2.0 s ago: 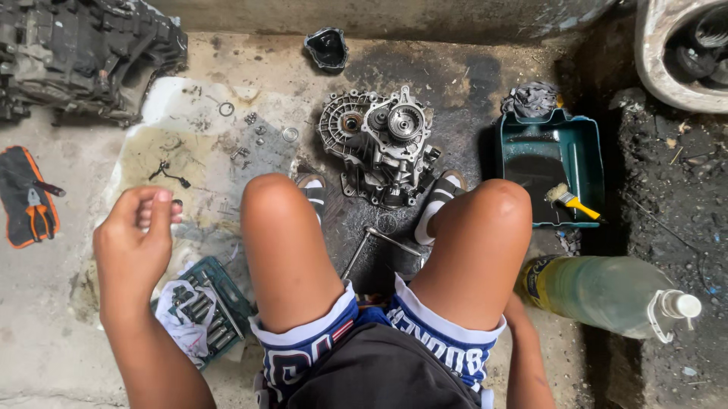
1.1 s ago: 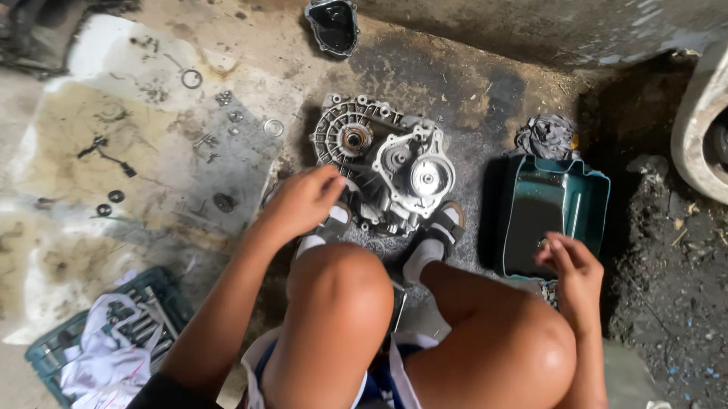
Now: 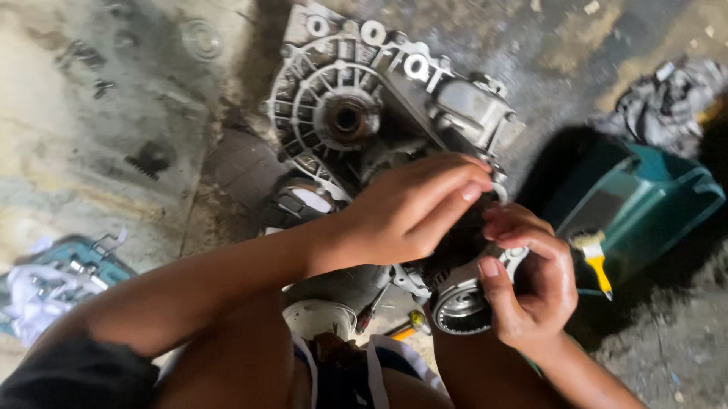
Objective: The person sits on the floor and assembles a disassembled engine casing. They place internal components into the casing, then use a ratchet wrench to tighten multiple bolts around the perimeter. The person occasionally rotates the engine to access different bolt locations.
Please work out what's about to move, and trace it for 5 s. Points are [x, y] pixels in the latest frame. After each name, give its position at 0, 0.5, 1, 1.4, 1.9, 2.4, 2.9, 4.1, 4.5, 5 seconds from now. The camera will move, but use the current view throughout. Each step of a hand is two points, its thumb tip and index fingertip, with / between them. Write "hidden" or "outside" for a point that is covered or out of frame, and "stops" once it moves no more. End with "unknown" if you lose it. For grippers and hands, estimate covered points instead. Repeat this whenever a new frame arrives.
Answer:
left hand: [475, 188]/[484, 184] [415, 257]/[449, 213] [423, 242]/[445, 209] [426, 252]/[437, 215] [406, 273]/[435, 213] [311, 16]/[305, 7] [340, 10]/[330, 34] [327, 23]/[332, 33] [313, 11]/[325, 27] [286, 17]/[310, 44]
right hand: [487, 253]/[507, 235] [504, 257]/[524, 234] [501, 256]/[525, 229] [497, 256]/[520, 233] [497, 253]/[517, 233] [522, 238]/[533, 226] [541, 237]/[551, 224] [500, 248]/[514, 229] [491, 252]/[504, 232] [477, 259]/[489, 239]

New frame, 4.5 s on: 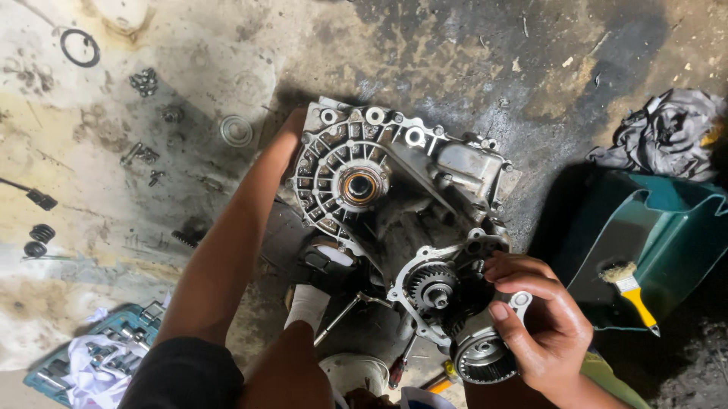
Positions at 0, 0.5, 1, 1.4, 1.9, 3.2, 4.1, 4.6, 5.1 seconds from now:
left hand: [322, 98]/[334, 108] [300, 104]/[321, 122] [293, 102]/[324, 117] [305, 104]/[324, 115] [326, 100]/[334, 103] [326, 94]/[329, 107] [327, 97]/[330, 109] [329, 100]/[334, 112] [337, 105]/[342, 102]
right hand: [494, 304]/[502, 285] [481, 311]/[488, 292] [477, 314]/[486, 292] [482, 312]/[488, 291] [494, 305]/[500, 285] [500, 306]/[512, 286] stops

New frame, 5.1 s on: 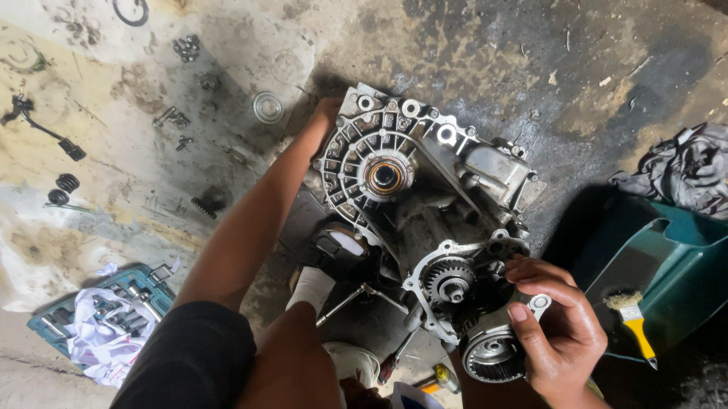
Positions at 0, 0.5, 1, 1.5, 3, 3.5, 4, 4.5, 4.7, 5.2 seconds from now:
small hammer with yellow handle: [437, 382] [437, 382] [437, 382] [437, 382] hidden hidden [430, 379] [430, 361] hidden hidden
left hand: [368, 93]/[373, 91] [364, 87]/[369, 91] [355, 86]/[357, 97] [360, 96]/[370, 100] [294, 180]/[279, 184] [239, 347]/[231, 353] [265, 317]/[256, 315] [288, 299]/[280, 298] [244, 315]/[238, 316] [224, 331]/[223, 332]
right hand: [512, 305]/[523, 285] [510, 304]/[521, 284] [512, 305]/[521, 286] [508, 308]/[521, 288] [514, 260]/[508, 242] [458, 344]/[458, 340] [434, 350]/[436, 344] [419, 364]/[432, 365] [468, 371]/[471, 364] [418, 356]/[406, 335]

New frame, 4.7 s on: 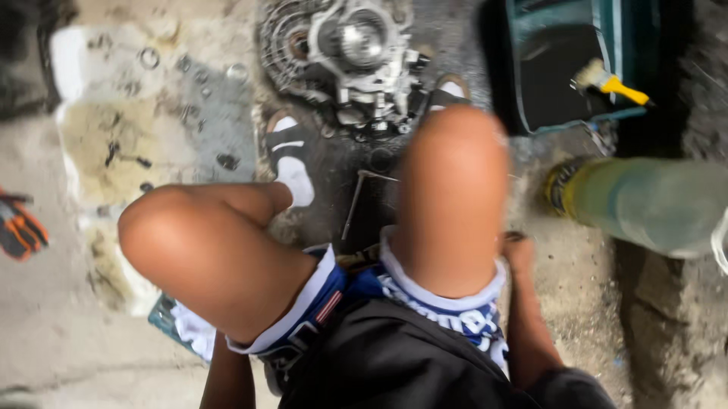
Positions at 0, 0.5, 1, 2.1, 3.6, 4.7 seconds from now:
ratchet wrench with extension: [354, 202] [354, 202] [354, 201] [390, 225] [351, 254] [356, 219]
left hand: [289, 258]/[287, 265] [280, 279]/[281, 284] [255, 304]/[254, 308] [363, 155]/[387, 174] [390, 164]/[391, 159] [369, 209]/[362, 184]
right hand: [501, 227]/[504, 223] [398, 174]/[383, 165] [385, 174]/[386, 174] [411, 205]/[394, 218] [375, 211]/[365, 214] [380, 220]/[370, 210]

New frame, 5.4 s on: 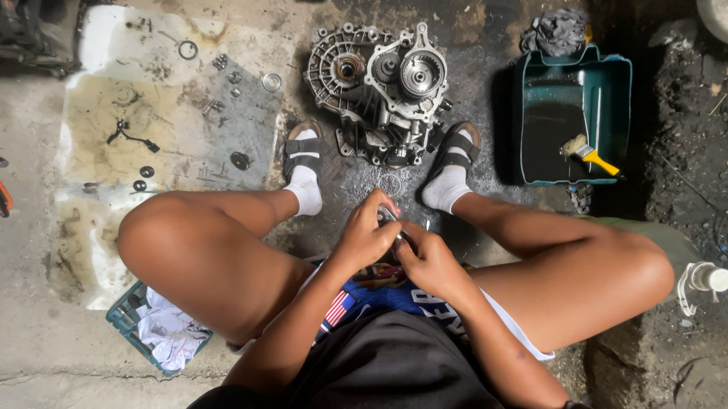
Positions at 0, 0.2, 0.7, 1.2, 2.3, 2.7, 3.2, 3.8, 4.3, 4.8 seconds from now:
ratchet wrench with extension: [395, 232] [401, 223] [430, 167] [425, 157] [424, 150] [413, 157] [421, 158] [424, 161] [437, 139] [404, 171]
left hand: [394, 223]/[390, 210] [391, 200]/[398, 200] [338, 137]/[343, 137] [339, 137]/[345, 138] [373, 125]/[369, 121] [428, 98]/[421, 106] [427, 101]/[421, 123] [425, 106]/[423, 129] [416, 110]/[418, 127] [396, 98]/[413, 121]
right hand: [398, 245]/[390, 232] [393, 227]/[398, 222] [422, 130]/[426, 148] [420, 125]/[421, 136] [410, 108]/[403, 128] [410, 157]/[402, 170] [420, 174]/[431, 178] [426, 180]/[434, 180] [452, 135]/[458, 132] [393, 196]/[400, 200]

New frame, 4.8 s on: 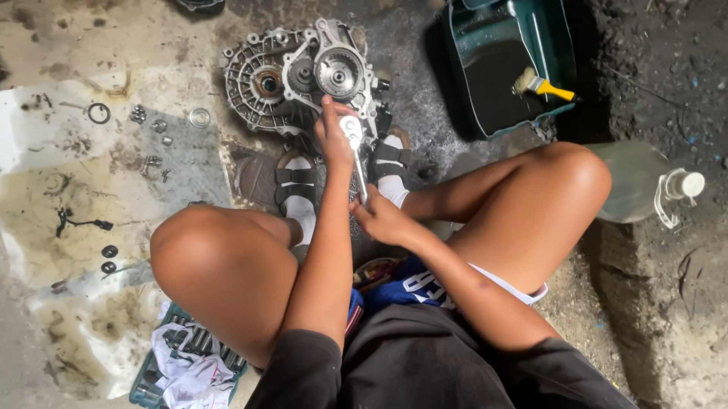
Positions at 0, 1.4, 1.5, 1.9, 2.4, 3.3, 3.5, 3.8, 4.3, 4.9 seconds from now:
ratchet wrench with extension: [358, 168] [388, 111] [383, 118] [384, 103] [381, 109] [388, 125] [392, 110] [425, 128] [411, 142] [373, 164]
left hand: [324, 97]/[351, 114] [335, 110]/[353, 112] [323, 107]/[346, 113] [321, 102]/[355, 117] [317, 103]/[351, 113] [328, 108]/[344, 98] [316, 90]/[351, 89] [384, 102]/[396, 112] [386, 95]/[392, 112] [403, 94]/[395, 124]
right hand: [355, 199]/[365, 198] [395, 119]/[388, 105] [388, 124]/[384, 108] [388, 117]/[381, 103] [383, 123]/[374, 109] [383, 141]/[376, 130] [374, 125]/[368, 112] [405, 134]/[407, 119] [399, 143]/[403, 129] [361, 182]/[352, 192]

